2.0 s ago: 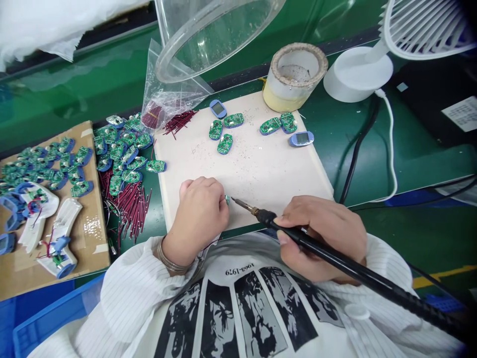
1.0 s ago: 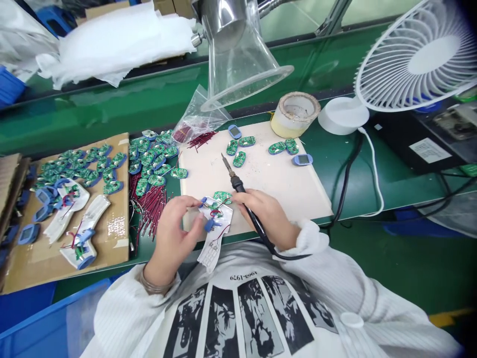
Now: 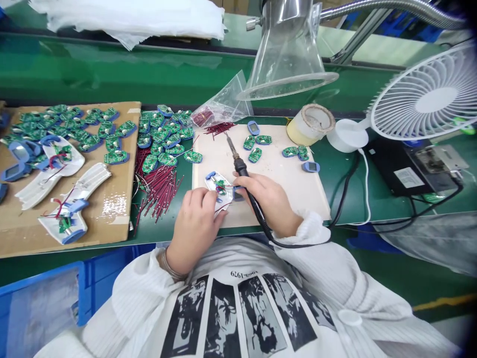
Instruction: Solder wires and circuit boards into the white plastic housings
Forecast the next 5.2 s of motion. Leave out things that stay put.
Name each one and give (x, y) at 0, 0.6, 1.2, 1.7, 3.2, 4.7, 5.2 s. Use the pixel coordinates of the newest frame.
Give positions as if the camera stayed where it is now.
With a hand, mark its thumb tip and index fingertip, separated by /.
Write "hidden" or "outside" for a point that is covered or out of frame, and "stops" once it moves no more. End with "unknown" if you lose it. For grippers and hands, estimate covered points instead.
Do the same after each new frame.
black soldering iron: (248, 189) (264, 197) (262, 199) (258, 202) (259, 204) (259, 204) (311, 247)
left hand: (223, 210)/(218, 198) (224, 206)/(227, 203) (230, 204)/(232, 205) (234, 202)/(237, 203) (235, 201)/(236, 204) stops
right hand: (241, 191)/(232, 185) (246, 197)/(250, 186) (245, 200)/(248, 191) (245, 200)/(243, 193) (248, 202)/(245, 202) (248, 202)/(246, 198) (287, 235)/(290, 228)

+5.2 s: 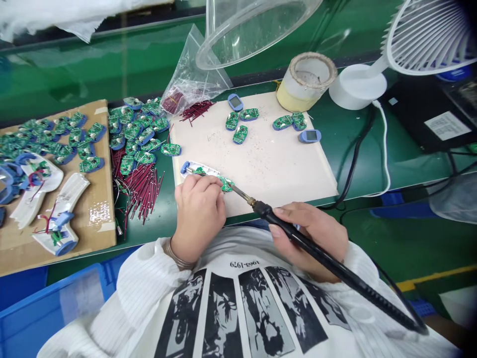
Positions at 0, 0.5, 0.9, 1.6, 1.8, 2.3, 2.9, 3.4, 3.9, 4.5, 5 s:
black soldering iron: (298, 237) (286, 239) (284, 238) (284, 239) (286, 239) (281, 214) (249, 195) (290, 243) (283, 242) (281, 247) (279, 211)
right hand: (271, 224)/(273, 217) (264, 225)/(263, 221) (262, 223)/(261, 219) (263, 223)/(264, 222) (265, 223)/(265, 221) (259, 205)/(252, 193) (236, 190)/(228, 180) (265, 227)/(271, 224) (260, 224)/(263, 224) (261, 228)/(264, 231) (259, 205)/(254, 194)

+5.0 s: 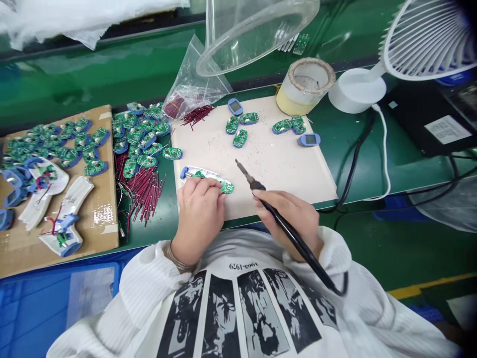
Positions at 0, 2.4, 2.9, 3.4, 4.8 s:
black soldering iron: (277, 215) hidden hidden (295, 200) (274, 191)
white plastic housing with blue trim: (200, 175) outside outside hidden hidden
green circuit board in blue cover: (226, 187) outside hidden hidden (6, 226)
white plastic housing with blue trim: (44, 188) (44, 188) (43, 195) outside (199, 185)
green circuit board in blue cover: (240, 138) (240, 138) (240, 138) (240, 138) (250, 184)
left hand: (224, 195)/(224, 194) outside (33, 218)/(28, 211) outside (198, 191)/(188, 178)

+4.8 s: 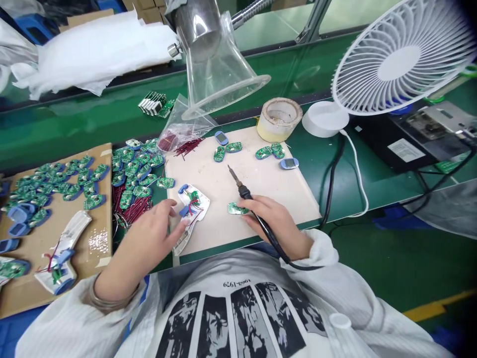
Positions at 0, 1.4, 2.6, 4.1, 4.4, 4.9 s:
black soldering iron: (258, 216) (215, 224) (227, 220) (248, 214) (254, 213) (254, 219)
white plastic housing with blue trim: (190, 213) (207, 238) (209, 240) (207, 250) (214, 252) (215, 250)
green circuit board in blue cover: (238, 208) (198, 210) hidden (225, 210) stops
left hand: (188, 220)/(179, 207) (193, 215)/(198, 213) (199, 219)/(204, 223) (216, 220)/(219, 226) (221, 219)/(224, 227) (221, 220)/(225, 227)
right hand: (245, 214)/(238, 206) (200, 229)/(200, 226) (216, 223)/(213, 225) (231, 216)/(229, 210) (229, 221)/(236, 212) (233, 219)/(231, 222)

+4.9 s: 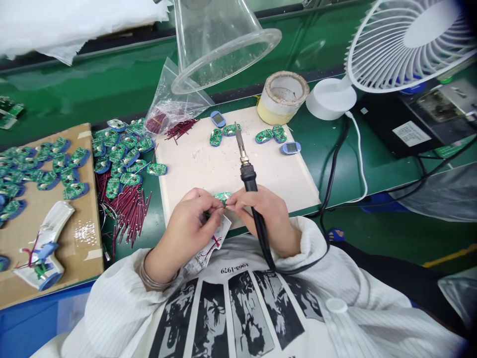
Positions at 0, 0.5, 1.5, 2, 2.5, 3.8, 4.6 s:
black soldering iron: (255, 207) (249, 210) (252, 203) (258, 204) (265, 204) (250, 195) (247, 199)
white plastic housing with blue trim: (213, 239) (212, 243) hidden hidden (217, 227) (206, 243) (209, 243)
right hand: (232, 208)/(231, 210) (232, 212)/(229, 213) (218, 218)/(228, 201) unknown

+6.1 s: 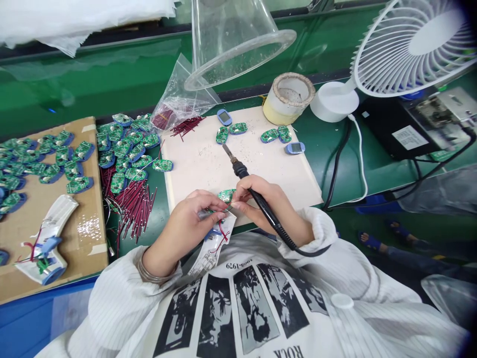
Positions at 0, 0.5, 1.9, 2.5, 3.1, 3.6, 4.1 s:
black soldering iron: (258, 197) (261, 200) (261, 206) (262, 203) (265, 202) stops
right hand: (234, 203)/(237, 201) (236, 208)/(240, 205) (235, 208)/(238, 211) (232, 211)/(242, 202) (234, 210)/(246, 200) (236, 207)/(246, 201) (232, 214)/(246, 201)

